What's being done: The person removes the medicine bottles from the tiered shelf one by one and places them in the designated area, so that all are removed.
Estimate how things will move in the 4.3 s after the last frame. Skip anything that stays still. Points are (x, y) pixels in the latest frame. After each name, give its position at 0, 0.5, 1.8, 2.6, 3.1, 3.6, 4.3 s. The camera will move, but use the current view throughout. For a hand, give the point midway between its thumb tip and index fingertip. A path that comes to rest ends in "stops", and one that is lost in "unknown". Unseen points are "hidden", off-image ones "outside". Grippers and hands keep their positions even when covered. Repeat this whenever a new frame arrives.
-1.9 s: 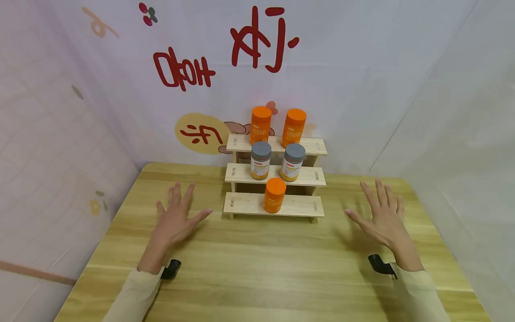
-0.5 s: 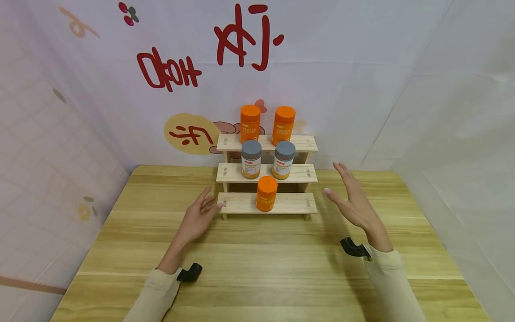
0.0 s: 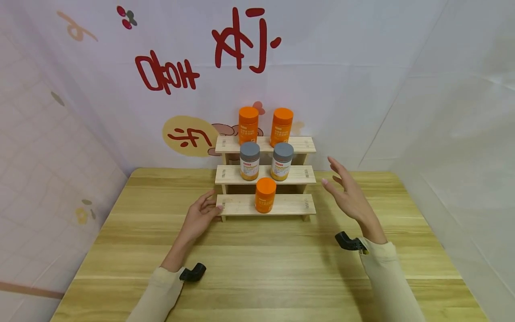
right hand: (327, 169) (323, 163) (313, 136) (294, 122) (284, 119) (278, 120) (284, 120)

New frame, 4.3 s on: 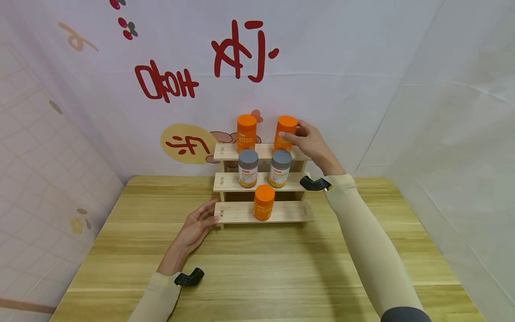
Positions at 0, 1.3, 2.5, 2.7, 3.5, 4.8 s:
orange medicine bottle: (286, 134) (327, 150) (333, 179) (336, 183) (341, 195) (341, 195)
right hand: (282, 127) (329, 142) (336, 172) (338, 176) (344, 191) (350, 189)

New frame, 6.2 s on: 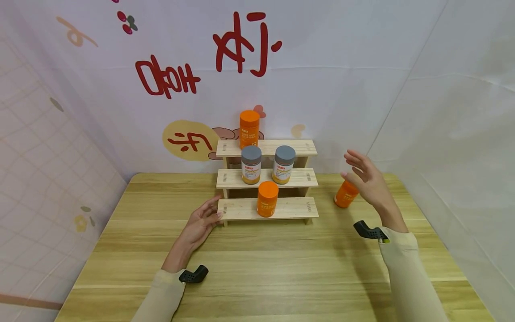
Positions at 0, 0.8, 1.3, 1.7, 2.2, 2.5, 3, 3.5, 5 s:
orange medicine bottle: (249, 130) (249, 130) (249, 130) (249, 130) (249, 130) (249, 130) (249, 130) (249, 129) (265, 121)
right hand: (347, 162) (330, 150) (315, 140) (303, 134) (288, 130) (278, 127) (263, 122) (248, 125) (259, 113)

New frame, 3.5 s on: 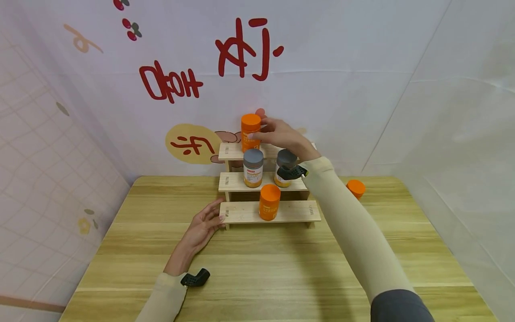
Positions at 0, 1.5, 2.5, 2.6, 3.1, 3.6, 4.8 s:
orange medicine bottle: (251, 132) (266, 124) (300, 132) (304, 134) (321, 140) (336, 150) (376, 166)
right hand: (250, 129) (261, 117) (297, 125) (300, 126) (319, 135) (336, 145) (380, 161)

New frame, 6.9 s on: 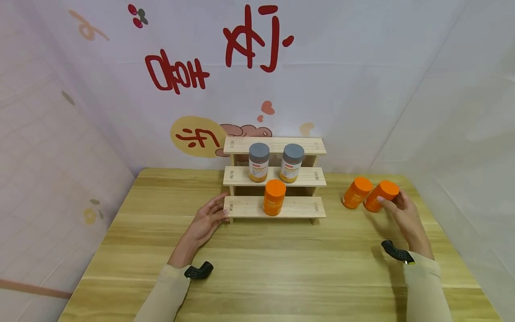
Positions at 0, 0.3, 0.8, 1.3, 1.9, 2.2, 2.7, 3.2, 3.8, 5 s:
white medicine bottle with gray cap: (291, 163) (291, 163) (291, 163) (291, 163) (291, 163) (291, 163) (291, 163) (291, 163) (292, 163) (322, 171)
right hand: (386, 192) (394, 187) (393, 179) (378, 173) (343, 172) (329, 167) (302, 164) (290, 162) (291, 162) (321, 170)

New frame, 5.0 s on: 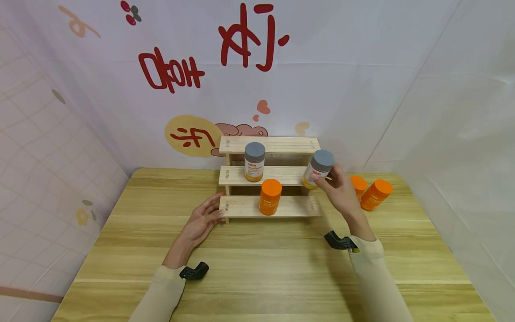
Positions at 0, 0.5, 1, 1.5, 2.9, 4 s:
white medicine bottle with gray cap: (318, 170) (332, 175) (342, 183) (349, 194) (358, 210) (358, 211)
right hand: (317, 169) (332, 174) (342, 181) (350, 192) (359, 211) (373, 200)

